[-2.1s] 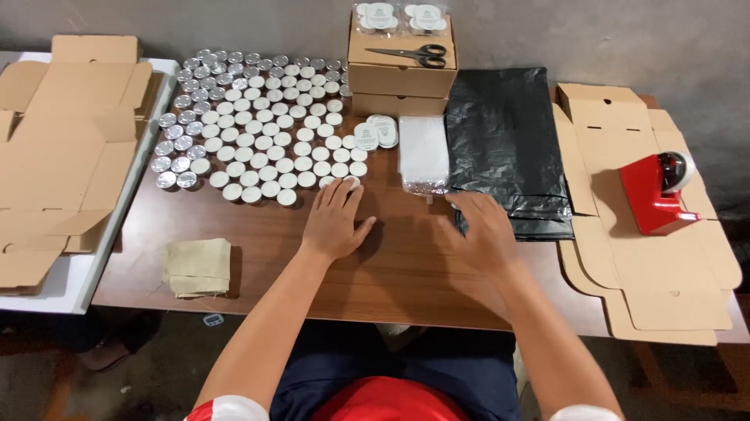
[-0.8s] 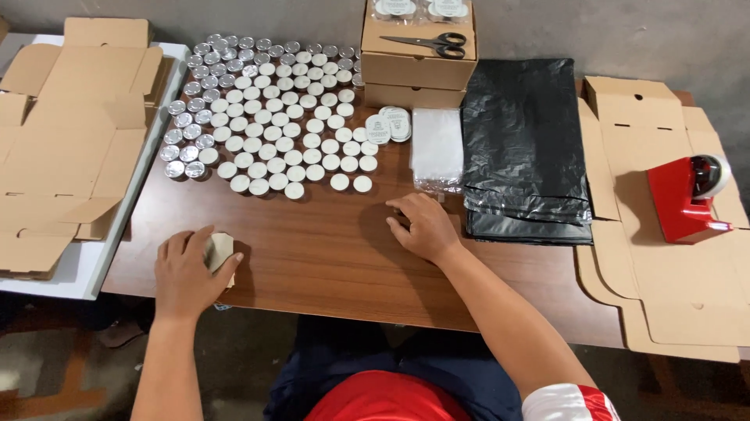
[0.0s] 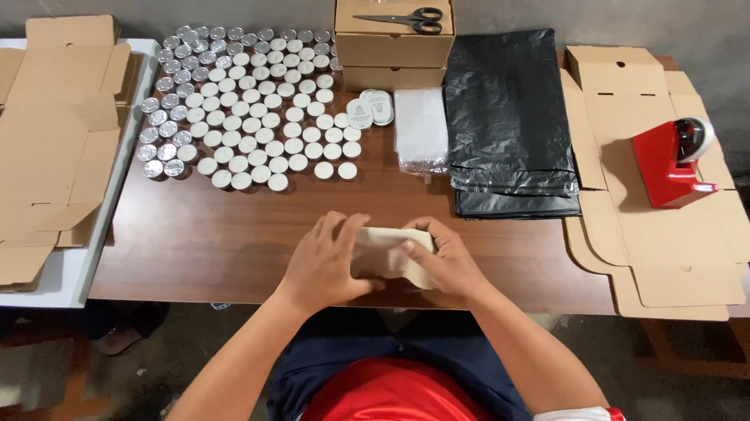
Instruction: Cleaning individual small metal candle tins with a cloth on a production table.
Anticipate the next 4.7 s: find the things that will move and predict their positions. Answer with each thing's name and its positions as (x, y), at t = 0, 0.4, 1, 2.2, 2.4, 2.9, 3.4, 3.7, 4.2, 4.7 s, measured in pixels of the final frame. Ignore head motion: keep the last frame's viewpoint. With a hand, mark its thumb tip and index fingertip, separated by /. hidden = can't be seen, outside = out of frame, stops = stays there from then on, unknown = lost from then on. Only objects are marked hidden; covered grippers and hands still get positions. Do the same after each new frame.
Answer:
beige cloth: (393, 254) (381, 243) (368, 244) (368, 260) (371, 254) (371, 249) (367, 246) stops
left hand: (365, 283)/(367, 219) (344, 259)/(356, 233) (339, 250)/(339, 247) (305, 207)/(305, 201) (330, 235)/(326, 223) (368, 287)/(341, 232) (368, 271)/(360, 233) (375, 280)/(349, 232) (370, 294)/(333, 232) (368, 292)/(333, 234)
right hand: (404, 243)/(404, 232) (411, 265)/(414, 232) (403, 287)/(405, 248) (420, 205)/(430, 217) (421, 234)/(428, 202) (383, 285)/(399, 240) (374, 274)/(377, 232) (381, 278)/(403, 231) (374, 205)/(383, 176) (343, 178)/(357, 164)

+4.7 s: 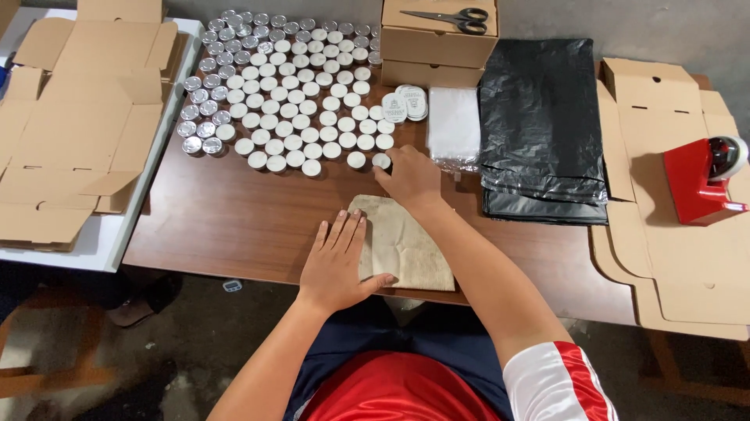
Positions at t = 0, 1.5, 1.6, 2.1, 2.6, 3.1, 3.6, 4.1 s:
small metal candle tin: (381, 161) (418, 229) (405, 250) (408, 254) (416, 250) (417, 230) (424, 225) (444, 209)
left hand: (394, 280)/(362, 221) (408, 283)/(382, 217) (403, 283)/(383, 217) (406, 283)/(383, 218) (410, 281)/(391, 215) (410, 268)/(393, 200) (413, 266)/(393, 200) (417, 269)/(393, 200)
right hand: (376, 168)/(389, 156) (412, 239)/(418, 222) (399, 261)/(402, 240) (400, 264)/(404, 244) (410, 259)/(414, 240) (410, 239)/(414, 219) (417, 235)/(418, 218) (437, 216)/(444, 200)

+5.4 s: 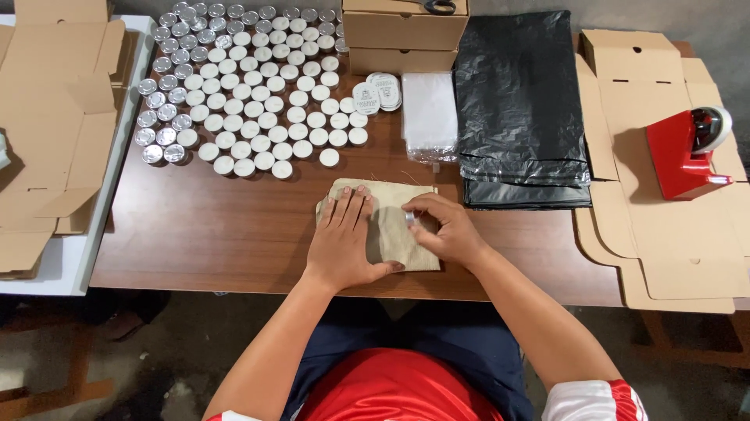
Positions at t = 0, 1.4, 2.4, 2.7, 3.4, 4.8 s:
small metal candle tin: (410, 218) (406, 226) (407, 203) (404, 234) (405, 217) (401, 215)
right hand: (410, 227)/(404, 209) (402, 238)/(405, 220) (402, 215)/(407, 196) (400, 247)/(402, 227) (398, 226)/(401, 210) (396, 224)/(398, 207)

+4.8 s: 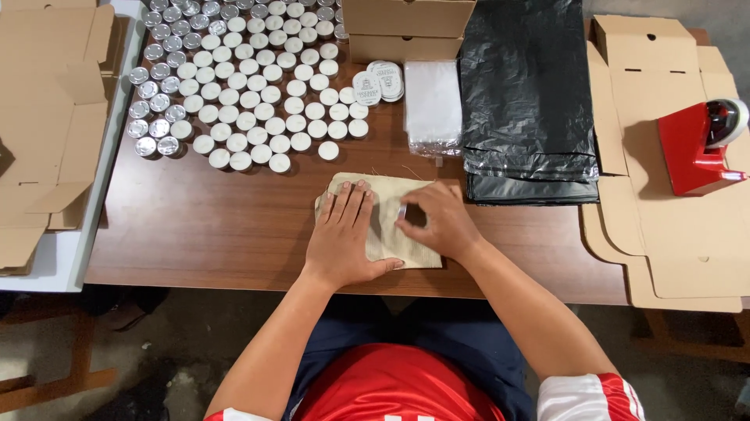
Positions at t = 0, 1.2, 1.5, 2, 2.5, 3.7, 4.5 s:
small metal candle tin: (402, 212) (402, 212) (403, 205) (402, 208) (397, 230) (396, 230) (404, 208)
right hand: (397, 221)/(398, 203) (397, 223)/(401, 205) (400, 217)/(403, 197) (401, 217)/(398, 198) (394, 241)/(393, 222) (394, 244)/(392, 222) (398, 218)/(406, 198)

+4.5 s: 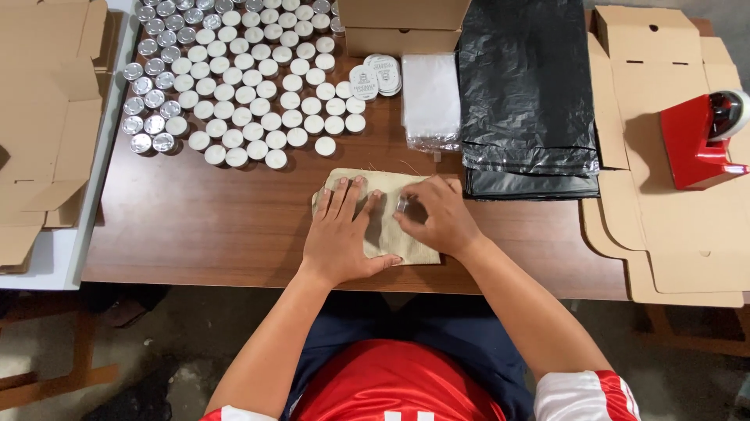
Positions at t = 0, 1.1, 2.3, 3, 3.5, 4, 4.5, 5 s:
small metal candle tin: (402, 203) (396, 204) (393, 220) (393, 204) (394, 204) (393, 209) (398, 212) (396, 219)
right hand: (396, 214)/(404, 194) (394, 209)/(396, 194) (385, 234)/(387, 202) (390, 217)/(392, 195) (392, 208)/(390, 197) (391, 222)/(393, 201) (391, 226)/(393, 202) (388, 229)/(385, 210)

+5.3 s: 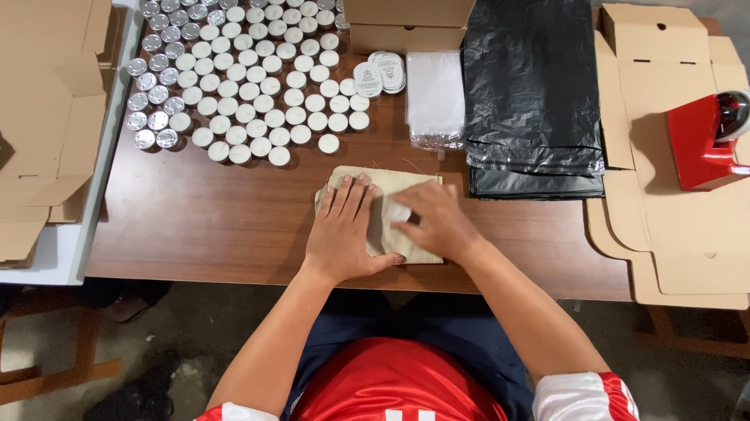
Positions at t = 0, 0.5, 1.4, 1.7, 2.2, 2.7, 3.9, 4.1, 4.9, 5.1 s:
small metal candle tin: (398, 212) (398, 219) (405, 201) (407, 205) (404, 205) (409, 201) (410, 202) stops
right hand: (387, 224)/(387, 200) (390, 230)/(387, 211) (405, 210)/(396, 194) (407, 215)/(397, 196) (404, 213)/(398, 195) (404, 210)/(405, 192) (409, 214)/(411, 195) (408, 210)/(410, 191) (401, 214)/(405, 194) (404, 211)/(412, 193)

